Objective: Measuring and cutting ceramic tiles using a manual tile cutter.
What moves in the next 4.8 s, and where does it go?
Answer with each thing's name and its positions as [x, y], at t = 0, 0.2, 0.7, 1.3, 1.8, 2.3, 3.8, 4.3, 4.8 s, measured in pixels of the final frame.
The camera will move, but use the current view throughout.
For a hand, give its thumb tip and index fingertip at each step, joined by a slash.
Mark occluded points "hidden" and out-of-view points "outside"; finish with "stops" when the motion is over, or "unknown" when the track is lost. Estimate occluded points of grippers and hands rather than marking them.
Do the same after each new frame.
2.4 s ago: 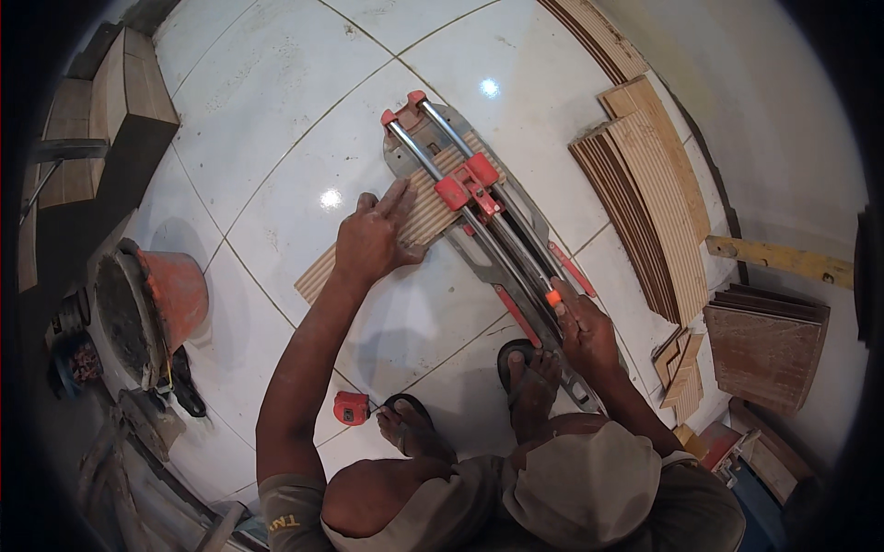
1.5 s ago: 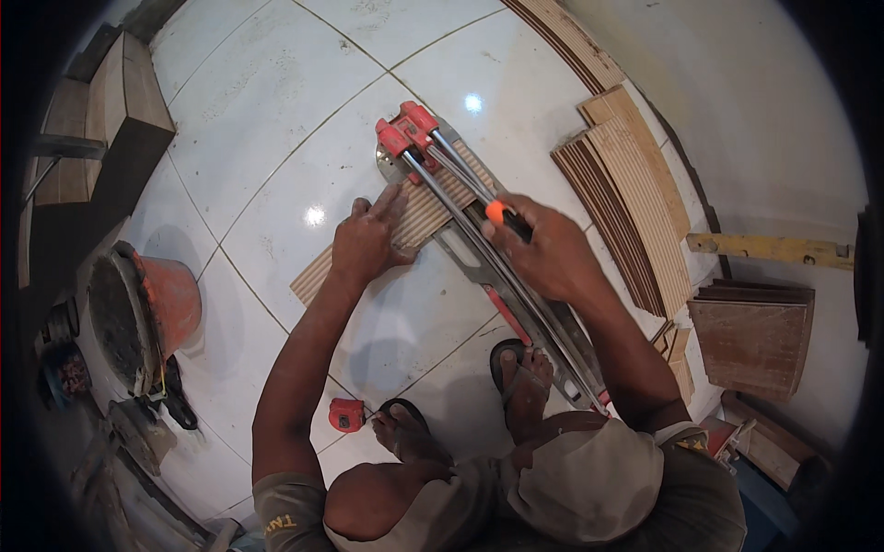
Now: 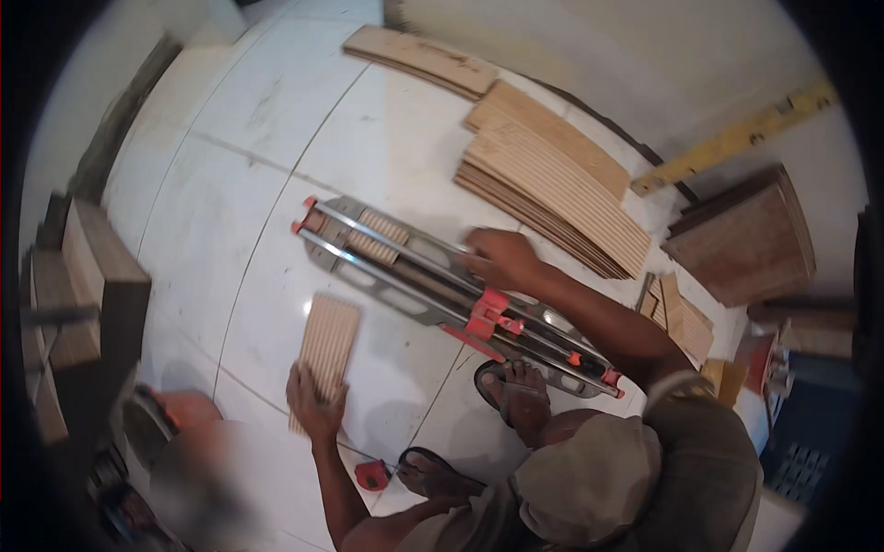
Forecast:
long ribbed tile strip: [326, 356] [282, 381] [275, 382] [263, 399] [258, 404] [249, 397] [256, 405] stops
small ribbed tile offcut: [378, 236] [379, 232] [412, 165] [409, 174] stops
wide wood-look tile: [555, 131] [555, 131] [555, 131] [550, 143] [553, 133] [619, 43] [376, 399] [374, 402] [366, 414]
red tape measure: [372, 475] [372, 475] [372, 475] [372, 475] [372, 475] [372, 475] [372, 475] [373, 474] [331, 443]
left hand: [343, 383]/[303, 358] [308, 409]/[269, 390] [299, 413]/[262, 399] [283, 418]/[252, 413] [285, 418]/[253, 410] [275, 408]/[241, 400] [384, 435]/[388, 436] [389, 464]/[353, 461] [348, 432]/[325, 423]
right hand: [476, 276]/[486, 259] [382, 253]/[379, 213] [412, 194]/[414, 167] [594, 184]/[616, 203] [646, 144]/[649, 154] [751, 1]/[744, 1] [366, 376]/[381, 353] [359, 374]/[369, 343] [345, 434]/[337, 427]

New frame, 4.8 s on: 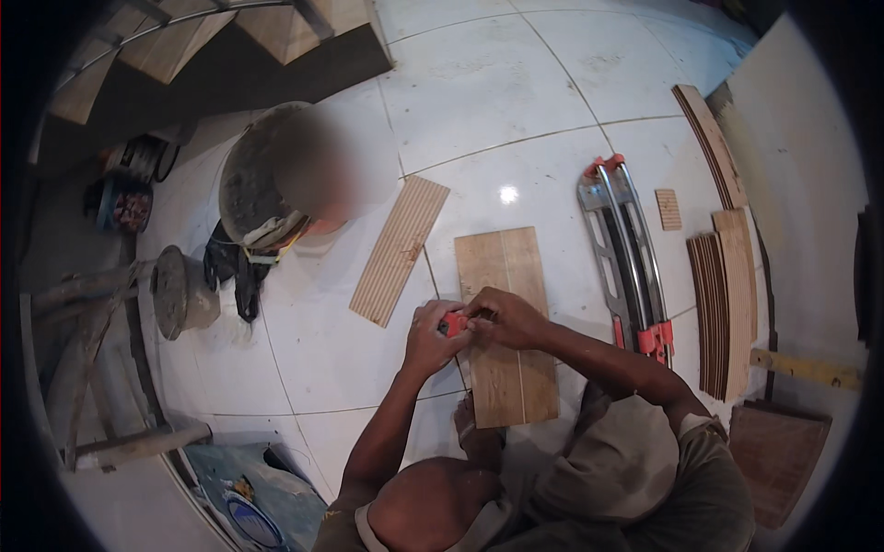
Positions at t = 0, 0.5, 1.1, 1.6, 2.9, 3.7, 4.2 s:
red tape measure: [452, 324] [413, 294] [406, 279] [426, 275] stops
left hand: [470, 329]/[455, 305] [430, 274]/[426, 268] [428, 251]/[410, 265] [444, 246]/[429, 256] [450, 245]/[423, 255] stops
right hand: [473, 328]/[469, 316] [555, 226]/[560, 222] [537, 240]/[537, 229] [525, 239]/[524, 229] [531, 248]/[524, 233] stops

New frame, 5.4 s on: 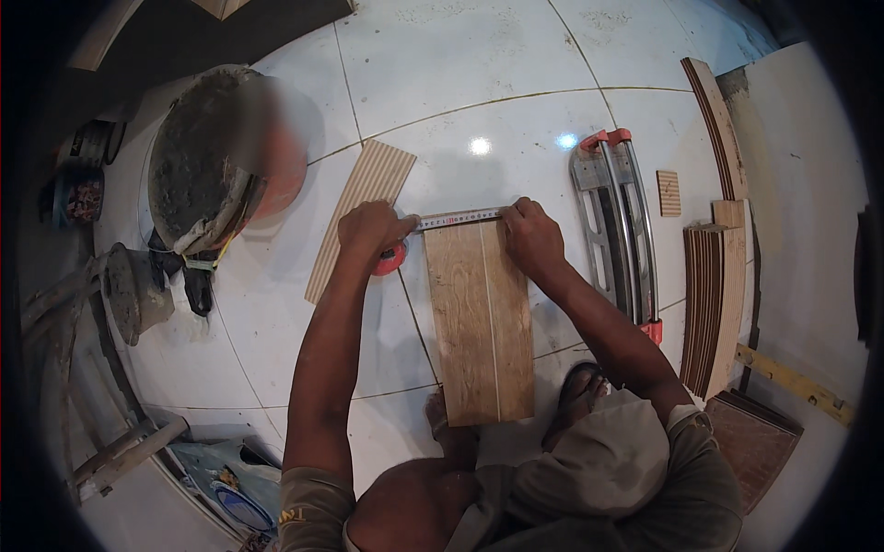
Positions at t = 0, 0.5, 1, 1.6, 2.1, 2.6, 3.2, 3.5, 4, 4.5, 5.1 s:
wide wood-look tile: [481, 323] [481, 323] [481, 323] [481, 323] [481, 323] [475, 313] [476, 304] [501, 284] [486, 297] [523, 299] [583, 293]
red tape measure: [388, 257] [389, 257] [388, 256] [387, 253] [392, 341] [379, 363] [366, 385] stops
tile cutter's red sliding carriage with handle: [651, 331] [651, 331] [651, 331] [651, 331] [651, 331] [651, 331] [650, 337] [632, 331] [632, 336] [639, 379] [619, 421]
left hand: [417, 223]/[385, 231] [417, 222]/[385, 231] [417, 222]/[385, 229] [416, 219]/[383, 226] [421, 306]/[398, 312] [383, 354]/[355, 347] [447, 321]/[449, 312] [472, 297]/[466, 287] [466, 296]/[453, 290] [509, 314]/[492, 306] [567, 307]/[554, 299]
right hand: [511, 227]/[508, 219] [511, 229]/[508, 221] [512, 227]/[508, 218] [509, 225]/[506, 219] [509, 291]/[506, 286] [515, 332]/[503, 340] [631, 376]/[634, 370] [612, 418]/[622, 410] [619, 391]/[616, 387] [628, 432]/[641, 403] [619, 452]/[628, 448]

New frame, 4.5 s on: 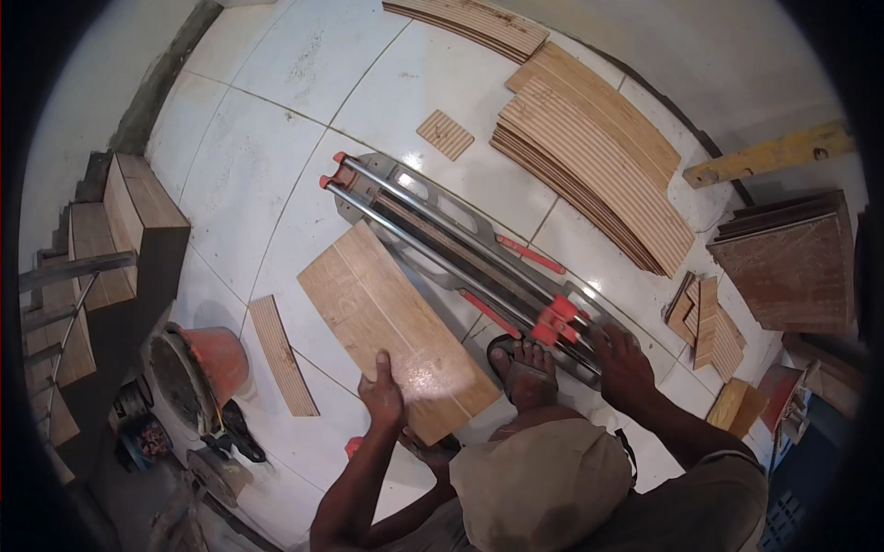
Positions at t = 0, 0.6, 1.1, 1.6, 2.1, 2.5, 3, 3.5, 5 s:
wide wood-look tile: [395, 331] [449, 284] [457, 273] [450, 273] [448, 275] [447, 275] [450, 274] [452, 271] [447, 277]
tile cutter's red sliding carriage with handle: [557, 320] [602, 355] stops
left hand: [382, 353]/[384, 349] [442, 306]/[442, 302] [450, 297]/[456, 294] [451, 303]/[457, 298] [449, 306]/[454, 300] [449, 304]/[452, 299] [454, 295]/[443, 287] [452, 290]/[446, 281] [441, 300]/[435, 295]
right hand: [607, 367]/[597, 332] [631, 381]/[645, 369] [566, 295]/[564, 288] [567, 292]/[567, 289] [565, 292]/[567, 291] [565, 292]/[566, 293] [568, 285]/[566, 286] [564, 280]/[568, 284] [559, 293]/[559, 295]

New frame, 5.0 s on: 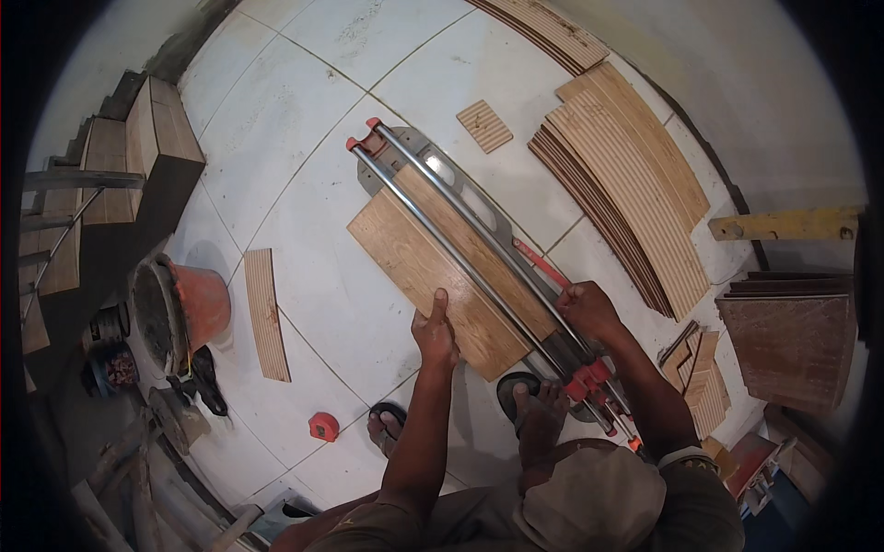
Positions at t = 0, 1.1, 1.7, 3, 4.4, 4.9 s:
tile cutter's red sliding carriage with handle: [588, 381] [588, 381] [586, 373] [554, 324] [348, 151] [355, 150]
right hand: [562, 311]/[562, 313] [570, 318]/[575, 316] [631, 426]/[634, 440] [613, 421]/[620, 412] [461, 247]/[483, 246] [471, 249]/[488, 255]

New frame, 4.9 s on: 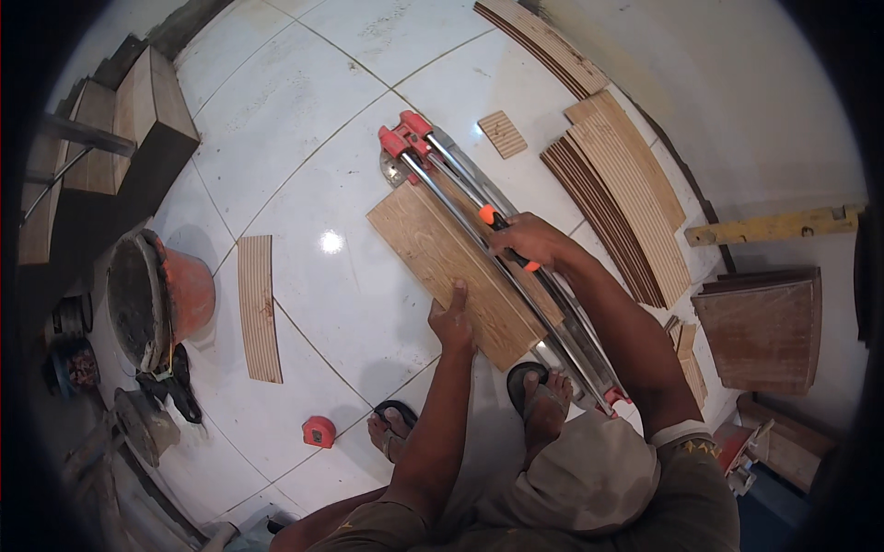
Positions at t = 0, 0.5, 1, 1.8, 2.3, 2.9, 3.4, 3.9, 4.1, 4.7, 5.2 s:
wide wood-look tile: [463, 265] [465, 266] [462, 264] [401, 315] [406, 310] [390, 304] [418, 283] [398, 327] [399, 361] stops
thin wood-look tile offcut: hidden hidden hidden [486, 243] [550, 217] [569, 238] stops
tile cutter's red sliding carriage with handle: [405, 135] [415, 136] [547, 306] [593, 352] stops
left hand: [459, 281]/[450, 278] [458, 281]/[447, 275] [455, 282]/[446, 278] [387, 328]/[386, 320] [392, 321]/[393, 320] [382, 329]/[393, 314] [274, 316]/[245, 322] [279, 318]/[274, 306] [289, 367]/[297, 376] [319, 399]/[333, 399] [335, 408]/[347, 420]
right hand: [489, 244]/[500, 252] [482, 242]/[497, 242] [613, 415]/[625, 403] [507, 267]/[520, 240] [577, 264]/[582, 257] [478, 329]/[478, 309] [493, 292]/[496, 289] [457, 300]/[461, 299] [427, 315]/[430, 311] [410, 322]/[416, 316] [405, 329]/[412, 323]

